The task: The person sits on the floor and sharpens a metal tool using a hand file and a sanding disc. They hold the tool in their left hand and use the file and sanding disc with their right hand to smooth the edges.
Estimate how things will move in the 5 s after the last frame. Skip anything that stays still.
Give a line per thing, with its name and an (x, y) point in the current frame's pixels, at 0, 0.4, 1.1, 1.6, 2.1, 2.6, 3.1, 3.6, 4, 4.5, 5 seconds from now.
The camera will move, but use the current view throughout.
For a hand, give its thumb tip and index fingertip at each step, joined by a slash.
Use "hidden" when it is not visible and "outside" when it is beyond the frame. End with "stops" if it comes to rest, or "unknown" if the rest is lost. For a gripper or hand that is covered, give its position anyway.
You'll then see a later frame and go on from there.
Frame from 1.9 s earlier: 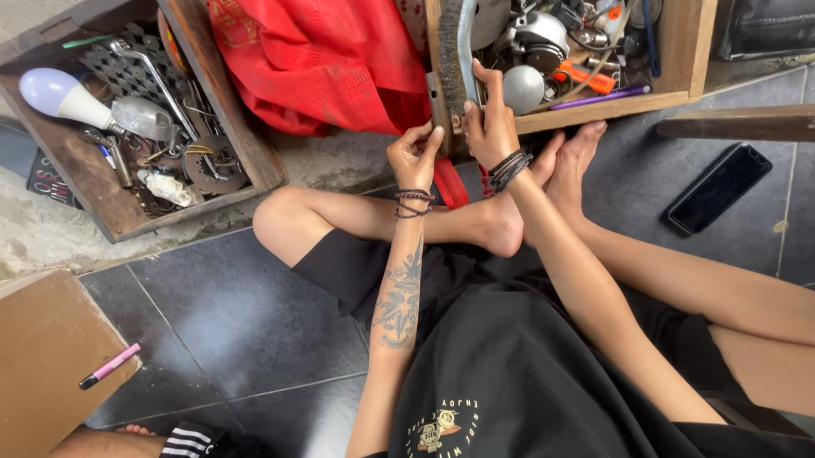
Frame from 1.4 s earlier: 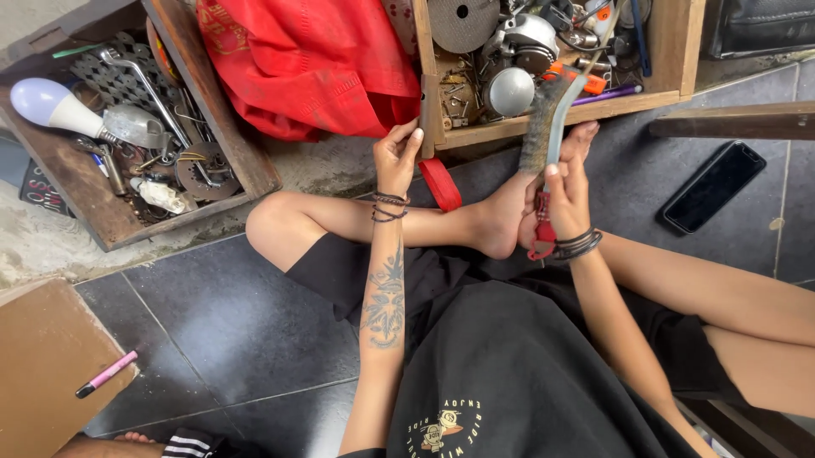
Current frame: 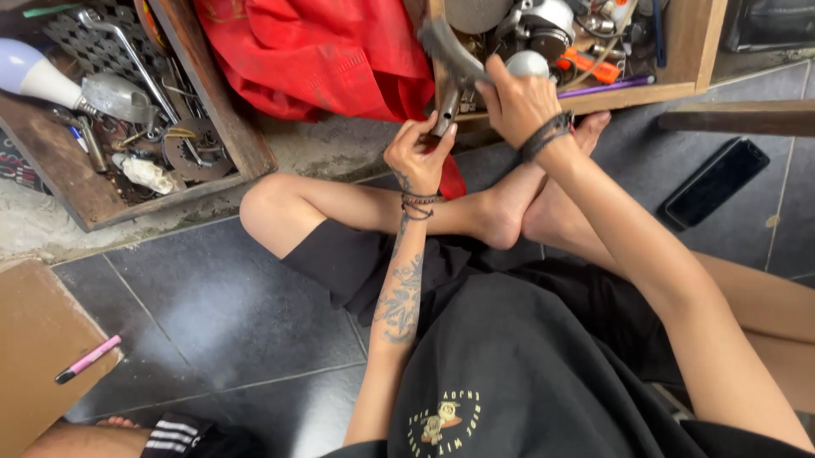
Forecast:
rusty metal tube with holes: (447, 107) (439, 107) (446, 85) (443, 89) (441, 94) (448, 80) (448, 97) (441, 96) (436, 122) (445, 115) (448, 109)
wire brush with red handle: (478, 73) (468, 79) (462, 100) (479, 44) (476, 60) (457, 88) (523, 37) (491, 91) (483, 98) (473, 103) (459, 119)
left hand: (451, 129)/(435, 117) (442, 118)/(430, 110) (438, 113)/(432, 109) (432, 110)/(431, 104) (436, 120)/(428, 118) (440, 122)/(431, 118) (438, 128)/(427, 113) (428, 117)/(417, 100) (435, 125)/(422, 114) (431, 134)/(434, 130) (428, 130)/(431, 128)
right hand: (484, 91)/(493, 85) (478, 84)/(487, 74) (476, 89)/(482, 70) (484, 53)/(497, 48) (479, 81)/(491, 72) (466, 98)/(477, 86) (528, 43)/(540, 43) (500, 99)/(513, 89) (489, 109)/(501, 105) (477, 109)/(488, 106) (473, 114)/(481, 99)

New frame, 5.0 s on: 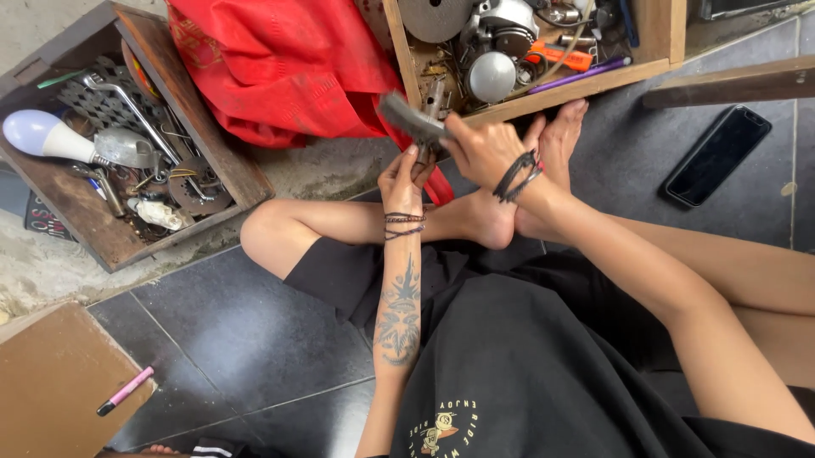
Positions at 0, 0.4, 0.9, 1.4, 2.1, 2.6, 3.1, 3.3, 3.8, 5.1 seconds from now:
wire brush with red handle: (441, 131) (440, 119) (443, 99) (436, 117) (443, 87) (432, 103) (430, 84) (416, 131) (434, 65) (433, 99)
left hand: (414, 145)/(418, 142) (416, 152)/(419, 151) (413, 151)/(422, 146) (407, 155)/(416, 154) (430, 159)/(412, 141) (419, 149)/(413, 139) (412, 155)/(416, 147) (410, 148)/(412, 140) (419, 157)/(419, 149) (413, 153)/(421, 149)
right hand: (454, 125)/(458, 110) (453, 129)/(455, 116) (455, 104)/(466, 97) (447, 117)/(459, 113) (447, 98)/(455, 91) (438, 100)/(450, 100) (433, 102)/(442, 92) (429, 117)/(436, 102) (437, 87)/(445, 69) (438, 106)/(447, 95)

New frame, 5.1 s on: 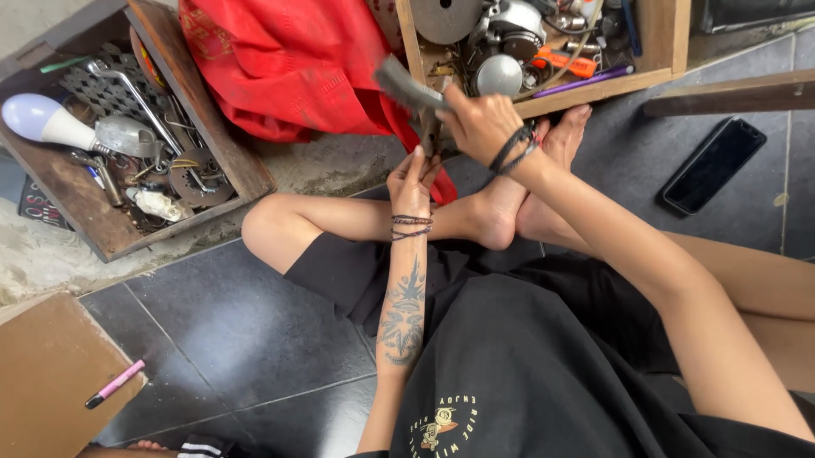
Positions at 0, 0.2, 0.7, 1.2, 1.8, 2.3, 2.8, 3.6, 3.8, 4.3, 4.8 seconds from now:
rusty metal tube with holes: (429, 127) (429, 127) (427, 134) (425, 132) (434, 143) (438, 130) (435, 137) (425, 137) (423, 128) (427, 135) (450, 108)
wire brush with red handle: (439, 100) (435, 86) (432, 93) (473, 70) (446, 104) (426, 143) (487, 42) (460, 93) (484, 91) (459, 141) (445, 119)
left hand: (417, 154)/(425, 151) (416, 156)/(428, 154) (424, 157)/(429, 153) (425, 167)/(416, 156) (437, 167)/(423, 160) (434, 162)/(421, 158) (429, 164)/(416, 159) (433, 165)/(418, 144) (433, 163)/(413, 142) (429, 150)/(416, 131) (436, 148)/(428, 135)
right hand: (444, 108)/(453, 97) (440, 99)/(451, 88) (442, 96)/(451, 81) (464, 82)/(476, 72) (450, 108)/(461, 102) (433, 141)/(441, 130) (481, 54)/(488, 50) (464, 105)/(470, 97) (486, 103)/(490, 91) (470, 153)/(462, 110) (461, 141)/(447, 102)

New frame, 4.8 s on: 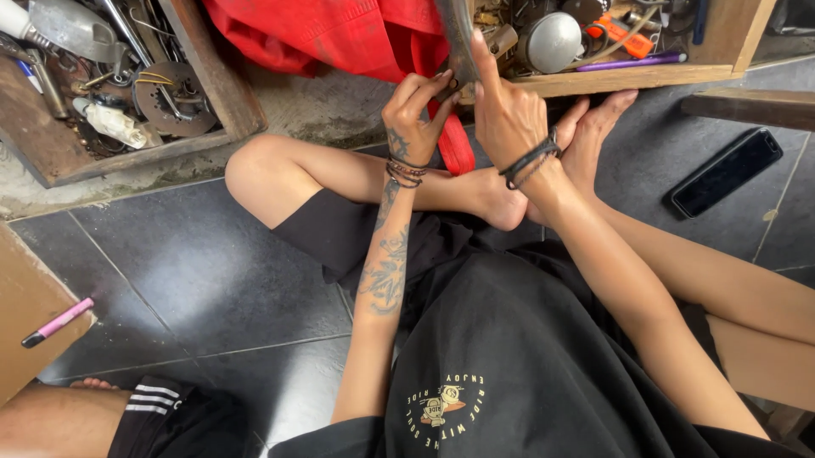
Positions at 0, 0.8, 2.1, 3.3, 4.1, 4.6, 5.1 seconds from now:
rusty metal tube with holes: (481, 57) (459, 95) (450, 107) (433, 75) (467, 61) (498, 77) (498, 77)
wire brush with red handle: (472, 70) (490, 116) (476, 124) (459, 96) (582, 9) stops
left hand: (455, 103)/(452, 86) (449, 102)/(443, 92) (448, 107)/(439, 94) (438, 73)/(429, 63) (449, 106)/(437, 83) (417, 100)/(408, 46) (434, 75)/(441, 92)
right hand: (484, 100)/(481, 50) (497, 127)/(498, 78) (486, 130)/(494, 87) (473, 98)/(484, 47) outside unknown

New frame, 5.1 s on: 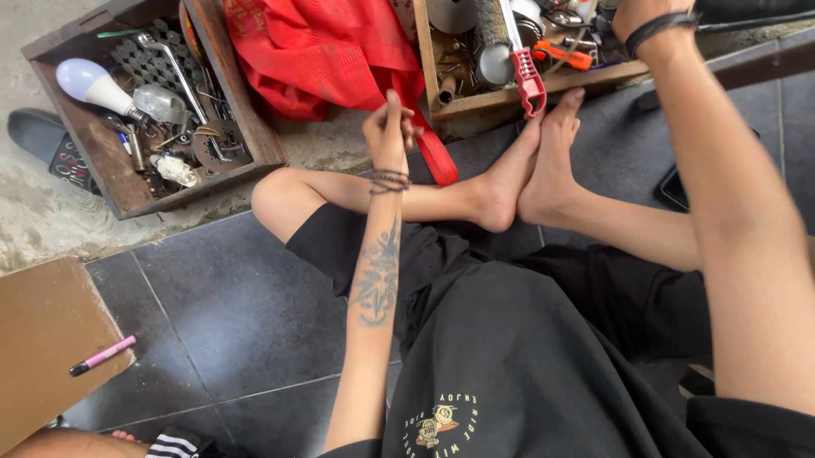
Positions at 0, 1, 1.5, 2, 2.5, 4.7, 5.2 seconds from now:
rusty metal tube with holes: (450, 85) (453, 69) (438, 50) (420, 69) (412, 59) (411, 75) (419, 93)
wire brush with red handle: (513, 33) (513, 33) (513, 33) (513, 33) hidden outside outside
dark blue hand file: hidden (443, 71) outside outside (583, 10) hidden (621, 7)
left hand: (397, 95)/(407, 109) (435, 99)/(423, 98) (428, 89)/(416, 93) (405, 102)/(407, 100) (422, 89)/(400, 70) (408, 98)/(426, 92) (422, 114)/(419, 99)
right hand: (574, 58)/(599, 21) (478, 81)/(473, 60) (501, 18)/(494, 6) (529, 7)/outside (594, 24)/(594, 13) (559, 24)/(569, 5) (435, 40)/outside

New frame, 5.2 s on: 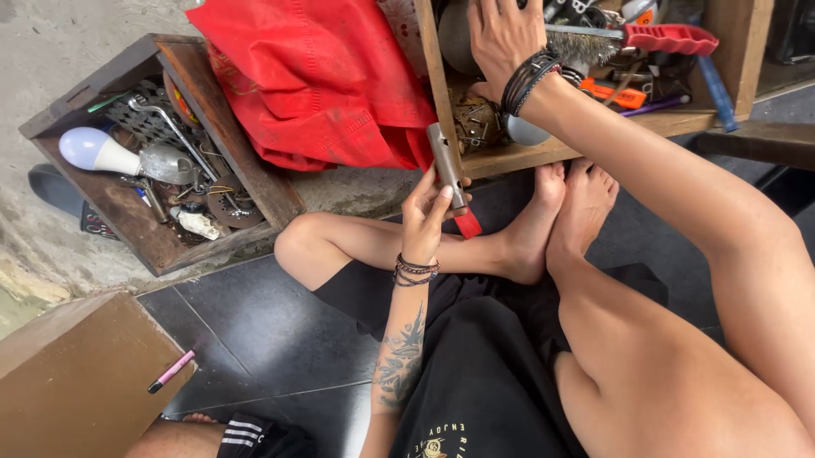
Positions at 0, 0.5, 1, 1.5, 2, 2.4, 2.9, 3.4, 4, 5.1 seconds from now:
rusty metal tube with holes: (446, 167) (430, 164) (433, 150) (468, 134) (452, 128) (446, 143) (444, 149) (444, 156) (446, 143) (454, 146)
abrasive disc with blue label: (458, 34) (477, 82) (500, 142) (552, 170) (559, 173) (576, 173) (535, 168) (535, 168) (526, 157) (470, 150)
left hand: (449, 189)/(446, 159) (428, 189)/(434, 157) (420, 164)/(440, 139) (466, 155)/(479, 166) (451, 161)/(462, 147) (456, 169)/(455, 145) (450, 167)/(450, 153) (453, 170)/(451, 161) (438, 174)/(441, 145) (446, 178)/(438, 155)

